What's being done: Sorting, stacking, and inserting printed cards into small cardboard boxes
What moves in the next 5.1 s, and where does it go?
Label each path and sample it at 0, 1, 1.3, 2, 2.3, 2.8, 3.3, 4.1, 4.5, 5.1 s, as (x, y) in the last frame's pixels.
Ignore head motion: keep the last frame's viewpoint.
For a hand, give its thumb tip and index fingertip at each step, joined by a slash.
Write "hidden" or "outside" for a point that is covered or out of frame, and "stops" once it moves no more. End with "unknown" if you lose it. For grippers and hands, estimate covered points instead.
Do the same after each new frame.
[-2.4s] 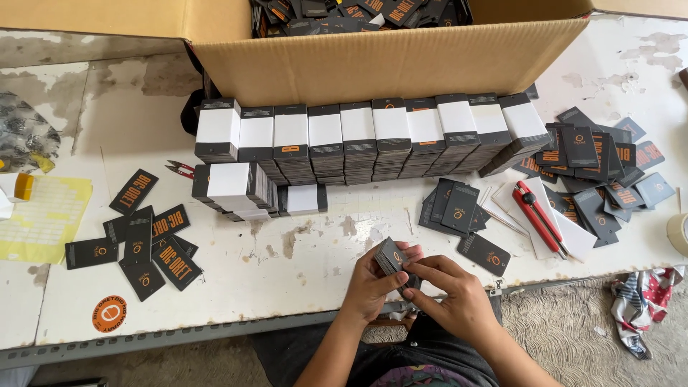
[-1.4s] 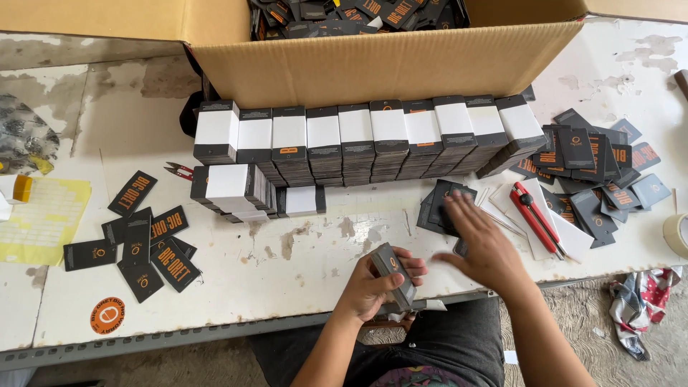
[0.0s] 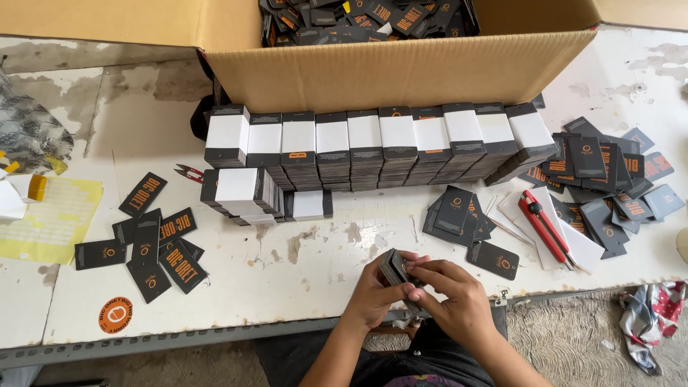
stack of black printed cards: (400, 278) (407, 288) (404, 287) (404, 285) (403, 283) (403, 279) (402, 276) (414, 274) (402, 277) (403, 278)
black card with orange print: (454, 211) (454, 211) (448, 214) (462, 221) (465, 229) hidden hidden hidden hidden hidden
left hand: (418, 290)/(418, 261) (417, 293)/(420, 273) (414, 292)/(421, 273) (415, 290)/(420, 269) (415, 286)/(418, 265) (414, 282)/(417, 261) (412, 280)/(412, 256) (388, 274)/(395, 253) (381, 268)/(389, 256) (379, 281)/(397, 270)
right hand: (411, 292)/(409, 271) (439, 332)/(421, 229) (430, 264)/(438, 227) (476, 240)/(477, 224) (497, 242)/(491, 240) (425, 304)/(428, 304) (406, 318)/(417, 287) (427, 285)/(421, 264) (417, 287)/(411, 267) (424, 286)/(412, 268)

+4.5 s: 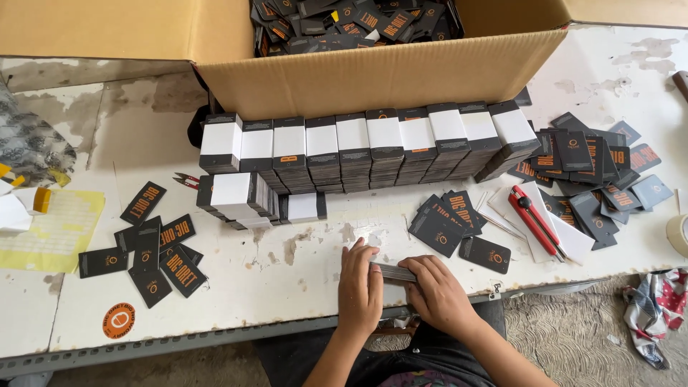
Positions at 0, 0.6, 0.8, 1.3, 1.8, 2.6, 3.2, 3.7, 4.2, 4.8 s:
left hand: (372, 266)/(380, 254) (372, 280)/(389, 268) (372, 282)/(388, 268) (374, 280)/(388, 267) (378, 275)/(382, 263) (384, 246)/(384, 231) (379, 281)/(384, 265) (385, 283)/(381, 271) stops
right hand: (408, 284)/(402, 264) (416, 283)/(404, 265) (412, 281)/(406, 266) (416, 279)/(406, 265) (414, 274)/(404, 263) (419, 282)/(403, 267) (407, 283)/(404, 258) (392, 247)/(400, 262) (398, 279)/(399, 266) (397, 280)/(408, 265)

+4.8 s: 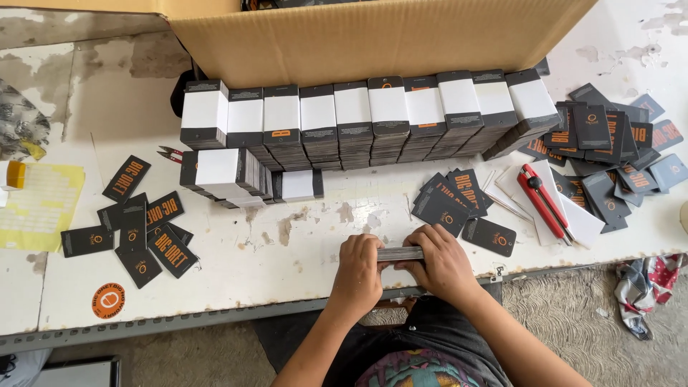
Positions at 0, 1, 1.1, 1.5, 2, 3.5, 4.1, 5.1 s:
black card with orange print: (440, 212) (439, 214) (443, 214) (466, 240) (457, 239) hidden hidden hidden
left hand: (386, 260)/(382, 252) (385, 263)/(380, 257) (361, 268)/(380, 255) (364, 267)/(383, 257) (378, 262)/(390, 257) (374, 261)/(379, 242) (375, 260)/(387, 248) (390, 247)/(393, 247)
right hand: (396, 262)/(408, 247) (447, 243)/(451, 219) (455, 239)/(453, 223) (496, 226)/(481, 224) (464, 237)/(465, 227) (413, 268)/(398, 253) (400, 269)/(408, 242) (414, 259)/(409, 246)

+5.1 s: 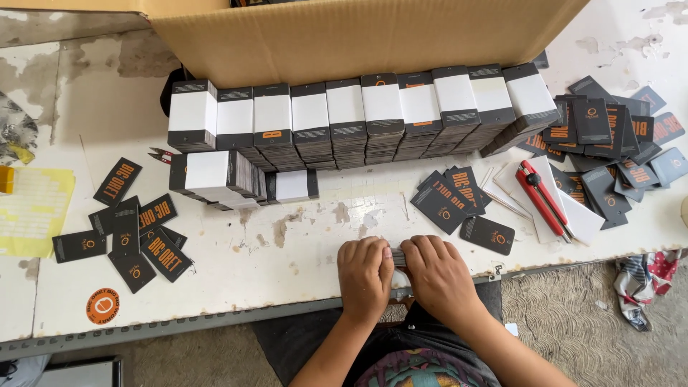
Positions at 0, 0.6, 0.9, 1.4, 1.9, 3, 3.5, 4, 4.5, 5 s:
stack of black printed cards: (399, 258) (399, 260) (400, 259) (402, 260) (401, 264) (404, 270) stops
black card with orange print: (439, 210) (439, 210) (439, 210) (439, 210) (444, 212) (431, 244) (435, 256) (450, 240) (411, 256) (404, 258)
left hand: (385, 249)/(388, 248) (385, 254)/(385, 255) (385, 251)/(387, 255) (395, 266)/(388, 256) (370, 271)/(388, 260) (369, 272)/(390, 264) (371, 273)/(391, 264) (374, 272)/(393, 265) (373, 274)/(386, 268) (374, 273)/(386, 264)
right hand: (410, 259)/(405, 246) (416, 262)/(407, 257) (408, 259)/(408, 235) (404, 277)/(414, 252) (445, 238)/(459, 205) (443, 244)/(441, 238) (452, 257)/(449, 268) (456, 246)/(481, 224) (418, 247)/(409, 251) (416, 269)/(404, 255)

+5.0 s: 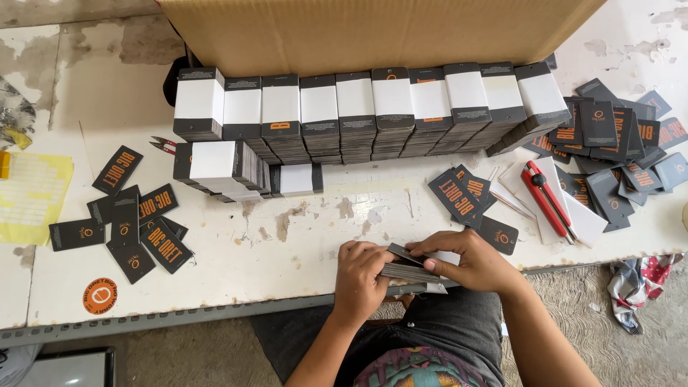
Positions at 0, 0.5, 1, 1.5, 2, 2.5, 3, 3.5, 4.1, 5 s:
stack of black printed cards: (410, 272) (408, 261) (410, 261) (417, 263) stops
black card with orange print: (455, 197) (455, 197) (455, 197) (455, 197) (455, 197) (455, 197) (465, 211) (462, 232) (460, 241) (446, 279)
left hand: (378, 270)/(391, 261) (387, 263)/(380, 239) (412, 274)/(394, 245) (398, 247)/(405, 251) (413, 248)/(413, 249) (409, 248)/(411, 249) (411, 249)/(414, 250) (407, 247)/(409, 254) stops
right hand: (423, 267)/(410, 253) (427, 254)/(410, 247) (412, 271)/(407, 249) (410, 279)/(425, 246) (423, 266)/(429, 252) (444, 237)/(445, 214) (496, 216)/(489, 208) (483, 231)/(496, 210) (468, 218)/(442, 196) (441, 279)/(446, 249)

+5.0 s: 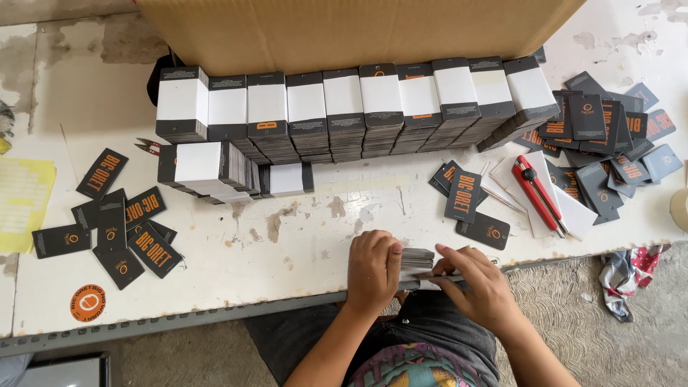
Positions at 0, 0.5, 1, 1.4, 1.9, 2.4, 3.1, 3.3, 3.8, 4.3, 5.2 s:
black card with orange print: (439, 276) (437, 268) (469, 253) (461, 252) (417, 243) hidden hidden hidden hidden hidden hidden
left hand: (397, 245)/(397, 253) (391, 251)/(403, 252) (397, 253)/(400, 256) (389, 257)/(386, 240) (387, 254)/(389, 233) (389, 249)/(394, 254) (402, 257)/(389, 241) (408, 257)/(368, 221) (406, 257)/(379, 223) (383, 258)/(390, 242) (384, 262)/(402, 243)
right hand: (434, 276)/(438, 247) (421, 270)/(437, 250) (484, 253)/(473, 245) (474, 246)/(468, 248) (431, 238)/(422, 232) (424, 250)/(414, 243) (407, 257)/(412, 238) (413, 254)/(413, 237) (414, 255)/(411, 236) (412, 258)/(435, 216) (405, 267)/(426, 239)

